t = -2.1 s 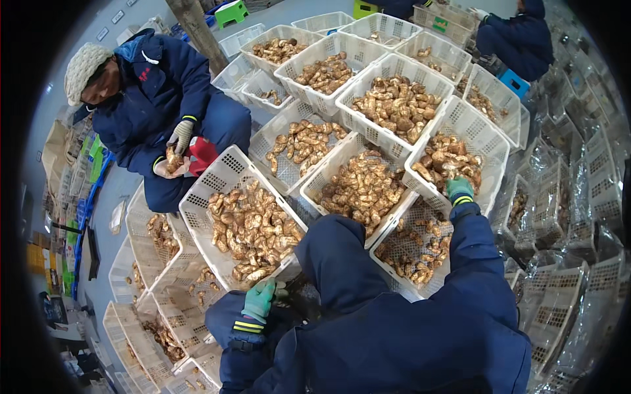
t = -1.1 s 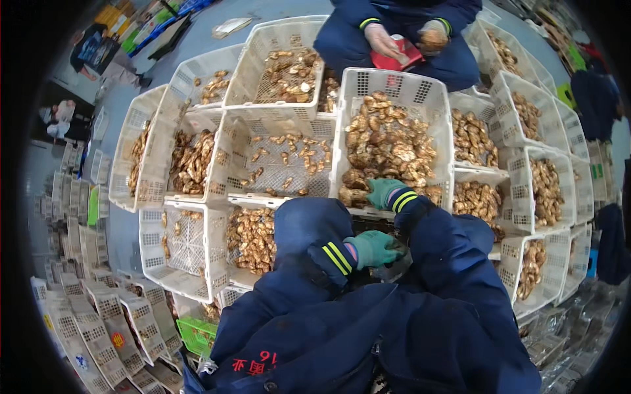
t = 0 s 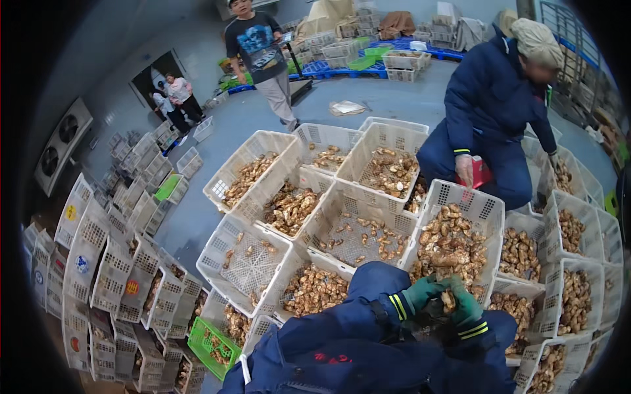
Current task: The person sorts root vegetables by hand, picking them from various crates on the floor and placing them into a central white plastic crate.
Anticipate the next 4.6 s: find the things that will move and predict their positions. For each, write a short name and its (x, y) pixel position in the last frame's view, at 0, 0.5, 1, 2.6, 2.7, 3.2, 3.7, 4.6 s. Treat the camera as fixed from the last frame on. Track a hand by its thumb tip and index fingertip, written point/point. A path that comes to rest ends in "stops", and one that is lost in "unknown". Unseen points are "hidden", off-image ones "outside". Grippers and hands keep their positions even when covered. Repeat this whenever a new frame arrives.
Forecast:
long pale-stemmed matsutake mushroom: (448, 299) (442, 278) (441, 268) (478, 267) (482, 260) (557, 313) (551, 327) hidden
left hand: (448, 285)/(453, 284) (448, 280)/(450, 275) (448, 279)/(449, 276) (453, 294)/(458, 290) (443, 295)/(448, 293) (436, 297)/(439, 298) (431, 300)/(433, 301) (436, 331)/(431, 328)
right hand: (457, 288)/(445, 284) (446, 294)/(439, 295) (454, 288)/(445, 291) (470, 284)/(465, 275) (475, 284)/(469, 272) (564, 317)/(549, 291) (553, 327)/(550, 323) (481, 265)/(479, 263)

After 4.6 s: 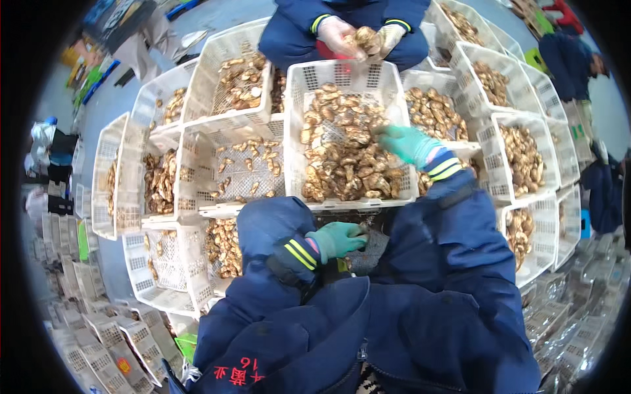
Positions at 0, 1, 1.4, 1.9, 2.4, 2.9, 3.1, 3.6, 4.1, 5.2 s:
large brown-capped matsutake mushroom: hidden (362, 183) (367, 187) (340, 184) (341, 182) (349, 185) (348, 185) (350, 188) (342, 193) (348, 191)
left hand: (365, 243)/(359, 238) (366, 203)/(354, 178) (360, 206)/(360, 183) (348, 190)/(337, 176) (345, 193)/(337, 170) (359, 196)/(350, 191) (357, 194)/(349, 195) (360, 194)/(361, 199) (345, 190)/(356, 208) (351, 195)/(360, 204)
right hand: (386, 148)/(383, 145) (366, 172)/(364, 164) (375, 174)/(370, 159) (347, 172)/(341, 172) (351, 169)/(344, 166) (355, 173)/(361, 176) (358, 169)/(351, 169) (355, 175)/(342, 181) (352, 176)/(333, 175) (353, 180)/(337, 187)

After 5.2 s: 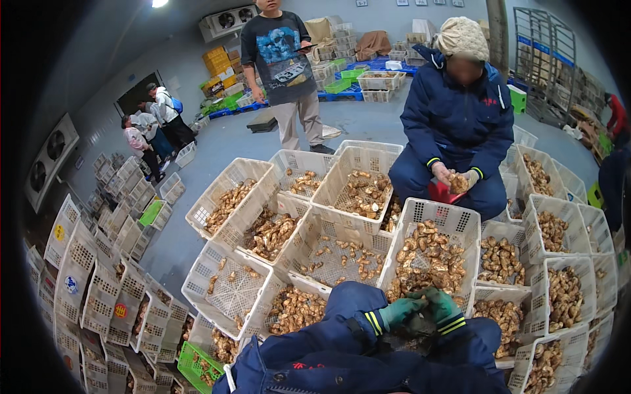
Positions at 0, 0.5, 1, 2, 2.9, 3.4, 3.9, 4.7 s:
large brown-capped matsutake mushroom: (424, 298) (423, 292) (422, 299) (435, 282) (546, 297) (545, 296) (561, 270) hidden
left hand: (426, 301)/(428, 310) (422, 292)/(426, 306) (421, 318)/(421, 317) (406, 277)/(419, 286) (411, 284)/(418, 292) (411, 285)/(420, 293) (416, 291)/(424, 296) (431, 327)/(434, 325)
right hand: (430, 291)/(416, 294) (433, 289)/(417, 292) (428, 294)/(425, 291) (432, 305)/(424, 305) (540, 318)/(533, 309) (542, 315)/(533, 311) (550, 264)/(544, 267) (446, 277)/(448, 273)

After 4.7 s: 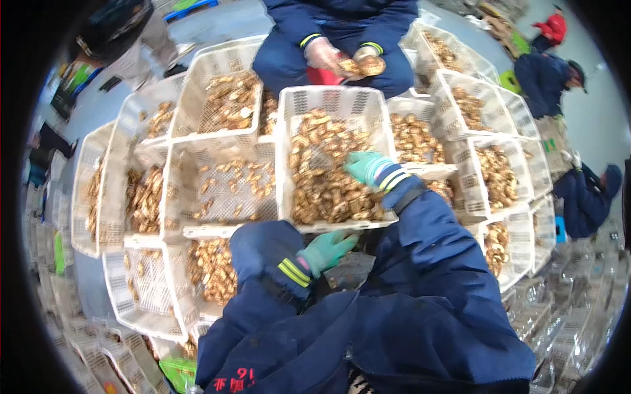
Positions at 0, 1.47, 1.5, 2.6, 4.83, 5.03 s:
left hand: (356, 244)/(358, 237) (335, 253)/(336, 238) (335, 254)/(335, 239) (361, 247)/(354, 247) (357, 233)/(356, 230) (357, 232)/(357, 226)
right hand: (349, 175)/(349, 169) (477, 126)/(481, 128) (476, 125)/(481, 128) (456, 121)/(458, 114) (362, 124)/(356, 120) (337, 153)/(333, 145)

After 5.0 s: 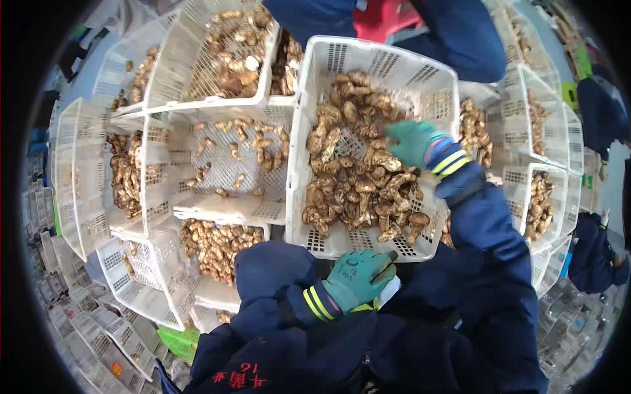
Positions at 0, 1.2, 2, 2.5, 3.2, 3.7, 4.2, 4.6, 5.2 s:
thick tan matsutake mushroom: hidden hidden hidden hidden (428, 276) (419, 246) (442, 257) (458, 282) (470, 274)
left hand: (393, 273)/(394, 261) (387, 269)/(386, 254) (391, 275)/(391, 258) (392, 272)/(392, 257) (377, 266)/(410, 286) (398, 269)/(399, 238) (391, 275)/(392, 251) (402, 313)/(418, 302) (387, 278)/(387, 274)
right hand: (392, 146)/(388, 130) (375, 150)/(391, 137) (366, 145)/(381, 138) (368, 155)/(386, 137) (440, 286)/(452, 237) (426, 273)/(425, 249) (445, 271)/(432, 252) (466, 285)/(442, 270) (471, 281)/(475, 268)

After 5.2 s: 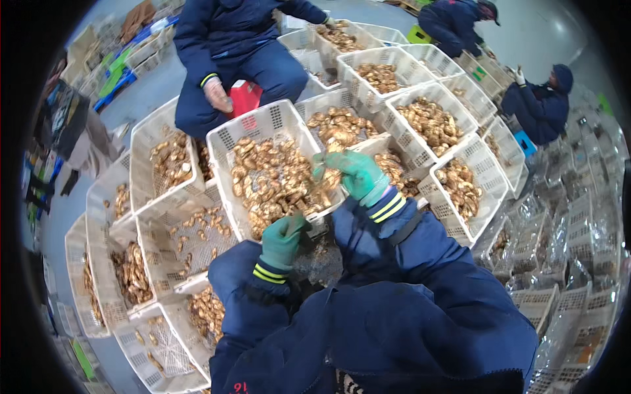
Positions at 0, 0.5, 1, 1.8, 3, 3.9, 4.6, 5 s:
thick tan matsutake mushroom: (332, 167) (421, 165) hidden hidden hidden hidden hidden hidden
small slender matsutake mushroom: hidden hidden hidden hidden (295, 197) (409, 142) (403, 150) (402, 152)
left hand: (301, 220)/(306, 223) (302, 233)/(299, 232) (328, 242)/(320, 241) (337, 241)/(334, 240) (305, 211)/(299, 223) (334, 246)/(321, 254) (330, 250)/(320, 251) (328, 248)/(314, 255)
right hand: (342, 173)/(327, 161) (423, 154)/(417, 154) (336, 139)/(329, 137) (287, 191)/(285, 180) (304, 203)/(297, 196) (408, 136)/(404, 139) (404, 147)/(399, 151) (404, 147)/(398, 150)

